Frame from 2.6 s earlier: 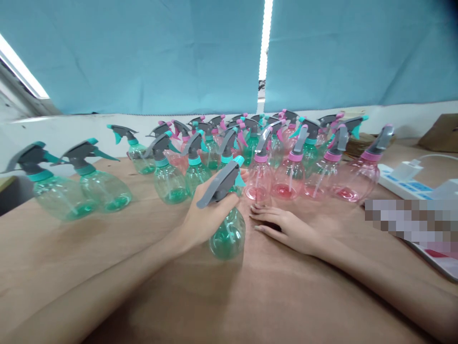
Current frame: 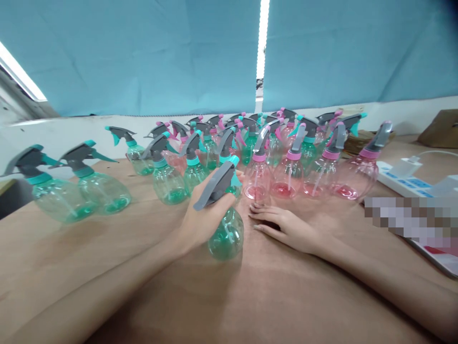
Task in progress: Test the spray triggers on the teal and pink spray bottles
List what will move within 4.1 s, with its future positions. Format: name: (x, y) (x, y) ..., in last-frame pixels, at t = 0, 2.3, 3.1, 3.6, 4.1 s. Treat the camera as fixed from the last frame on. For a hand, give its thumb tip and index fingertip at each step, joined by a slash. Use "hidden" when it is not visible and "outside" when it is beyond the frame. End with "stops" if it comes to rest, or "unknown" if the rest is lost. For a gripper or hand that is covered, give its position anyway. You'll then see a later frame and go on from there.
left hand: (230, 194)/(237, 188) (230, 195)/(228, 195) (232, 195)/(234, 193) (234, 193)/(234, 188) (242, 204)/(233, 190)

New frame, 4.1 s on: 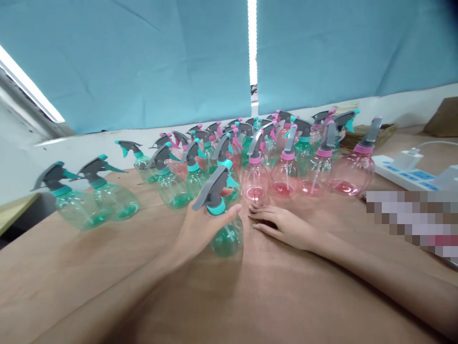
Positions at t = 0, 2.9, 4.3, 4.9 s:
teal spray bottle with grey trigger head: (224, 217) (144, 187) stops
teal spray bottle with grey trigger head: (172, 182) (156, 197) (262, 231) (253, 216)
left hand: (238, 205)/(230, 192) (134, 205)/(129, 192) (269, 199)/(272, 192) (251, 200)/(254, 195)
right hand: (257, 228)/(246, 222) (151, 200)/(175, 172) (253, 250)/(255, 204) (265, 224)/(256, 221)

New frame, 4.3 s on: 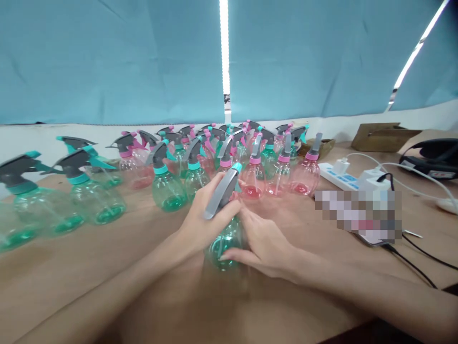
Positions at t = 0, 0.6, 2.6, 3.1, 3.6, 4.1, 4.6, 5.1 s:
teal spray bottle with grey trigger head: (225, 229) (214, 226) hidden (213, 221) stops
left hand: (236, 201)/(238, 194) (219, 203)/(223, 198) unknown
right hand: (221, 253)/(225, 207) (235, 227)/(227, 226) (241, 225)/(231, 219) stops

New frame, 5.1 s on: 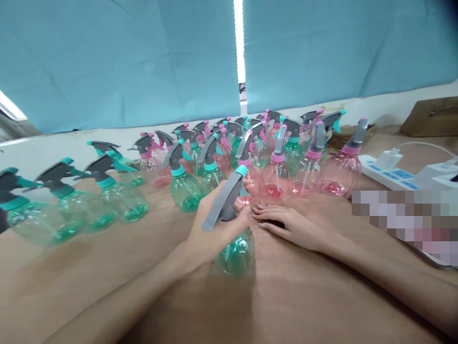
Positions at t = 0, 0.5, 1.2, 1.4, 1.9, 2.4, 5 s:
left hand: (248, 207)/(244, 203) (252, 215)/(253, 185) (253, 205)/(251, 201) (252, 205)/(249, 200) (251, 207)/(248, 203) (248, 209)/(239, 215) (252, 210)/(254, 196)

